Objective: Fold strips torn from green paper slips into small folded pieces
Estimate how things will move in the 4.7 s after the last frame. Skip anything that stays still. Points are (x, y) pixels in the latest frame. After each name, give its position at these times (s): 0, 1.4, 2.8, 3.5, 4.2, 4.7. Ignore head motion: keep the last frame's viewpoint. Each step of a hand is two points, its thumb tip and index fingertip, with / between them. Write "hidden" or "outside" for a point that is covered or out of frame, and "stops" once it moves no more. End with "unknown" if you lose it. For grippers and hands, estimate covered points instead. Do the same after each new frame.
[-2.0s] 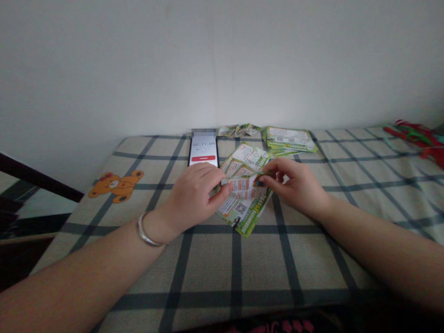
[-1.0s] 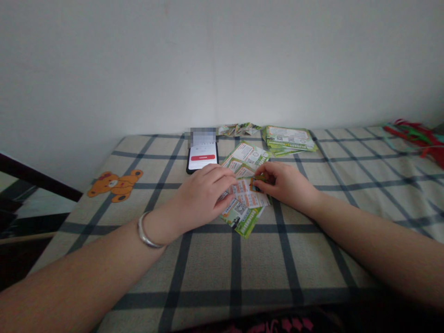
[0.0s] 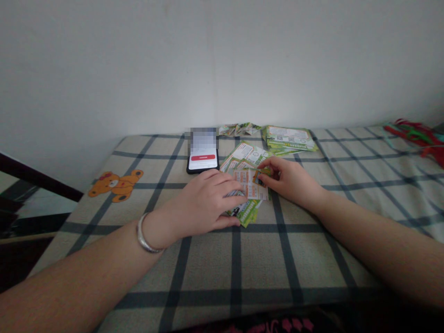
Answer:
green printed paper slip: (248, 203) (242, 173) stops
left hand: (239, 223)/(245, 201) (238, 214)/(248, 199) (237, 213)/(249, 203) (239, 213)/(250, 205) (240, 213)/(251, 206) (239, 216)/(249, 205)
right hand: (259, 177)/(258, 172) (266, 197)/(261, 198) (251, 188)/(251, 191) (251, 188)/(252, 190) (249, 186)/(251, 189) (254, 186)/(253, 188)

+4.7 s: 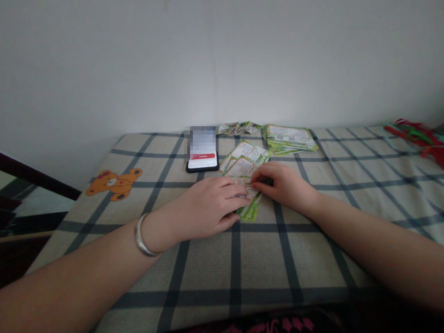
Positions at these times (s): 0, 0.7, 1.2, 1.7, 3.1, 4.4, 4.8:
right hand: (255, 185)/(254, 187) (261, 194)/(256, 196) (260, 200)/(258, 203) (264, 197)/(256, 199) (265, 186)/(253, 191) (271, 185)/(264, 190) (275, 183)/(269, 187)

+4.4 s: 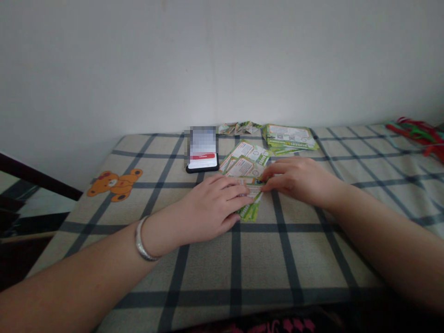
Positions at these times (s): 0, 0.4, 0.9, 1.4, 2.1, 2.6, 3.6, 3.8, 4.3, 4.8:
folded printed paper strip: (253, 189) (254, 189) (254, 188) (254, 189) (254, 186) (251, 194) (247, 195) stops
left hand: (239, 216)/(255, 201) (240, 215)/(254, 200) (240, 215)/(250, 207) (242, 217)/(248, 206) (240, 215)/(248, 200) (236, 207)/(244, 194) (237, 204)/(238, 202) (236, 204)/(236, 202) (237, 204)/(242, 194) (237, 209)/(241, 192)
right hand: (270, 186)/(263, 191) (275, 184)/(268, 188) (277, 180)/(269, 187) (273, 181)/(266, 184) (266, 178)/(258, 174) (266, 187)/(258, 186) (262, 196)/(249, 184) (261, 196)/(255, 185) (260, 193)/(255, 186) (260, 199)/(256, 196)

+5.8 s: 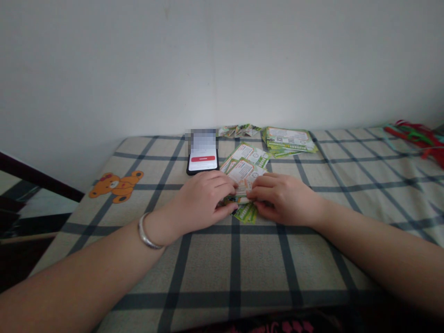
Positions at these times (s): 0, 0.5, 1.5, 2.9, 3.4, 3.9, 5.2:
left hand: (236, 206)/(235, 196) (236, 201)/(232, 198) (236, 191)/(229, 196) (233, 190)/(226, 191) (237, 196)/(239, 195) stops
right hand: (256, 203)/(250, 203) (252, 200)/(249, 197) (249, 192)/(252, 193) (249, 191)/(251, 193) (248, 191)/(251, 192) (258, 189)/(256, 188) (262, 196)/(258, 200)

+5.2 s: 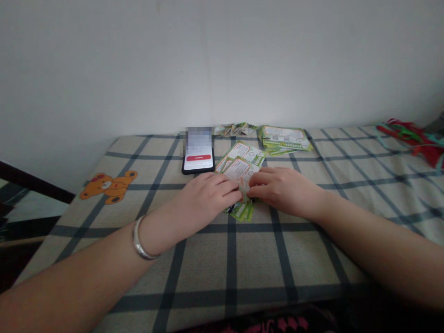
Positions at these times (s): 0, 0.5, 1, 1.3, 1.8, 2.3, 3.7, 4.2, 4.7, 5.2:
folded printed paper strip: (244, 191) (243, 193) (244, 193) (243, 194) (243, 194) (243, 193) (235, 193) (234, 193) (235, 193) (235, 189)
left hand: (232, 197)/(237, 196) (228, 196)/(235, 197) (223, 195)/(228, 198) (221, 195)/(225, 200) (217, 195)/(223, 202) (219, 195)/(222, 196) (234, 205)/(238, 184) (231, 203)/(235, 183) (230, 199)/(238, 185) (228, 190)/(232, 183)
right hand: (257, 195)/(254, 198) (265, 191)/(259, 198) (273, 190)/(267, 200) (275, 191)/(268, 202) (277, 190)/(268, 201) (268, 186)/(256, 185) (251, 198)/(251, 198) (248, 199)/(246, 193) (246, 198)/(248, 190) (249, 194)/(251, 193)

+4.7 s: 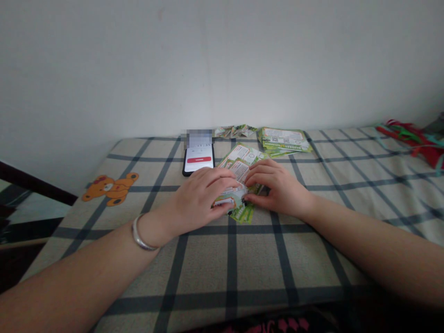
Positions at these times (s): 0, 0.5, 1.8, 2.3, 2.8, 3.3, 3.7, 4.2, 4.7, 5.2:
green printed paper slip: (239, 173) (239, 173) (239, 173) (239, 173) (239, 173) (239, 173) (239, 173) (239, 173) (239, 183) (239, 183)
left hand: (229, 200)/(237, 187) (227, 191)/(231, 185) (228, 198)/(230, 196) (226, 193)/(231, 192) (234, 209)/(234, 200) (231, 199)/(230, 199) (224, 194)/(229, 198) (222, 197)/(227, 199) (224, 203)/(232, 201) (219, 193)/(228, 195)
right hand: (245, 199)/(247, 191) (248, 195)/(249, 194) (249, 201)/(247, 197) (256, 199)/(252, 197) (250, 201)/(246, 200) (246, 201)/(244, 199) (250, 196)/(245, 193) (253, 197)/(248, 196) (248, 202)/(251, 200) (246, 202)/(250, 201)

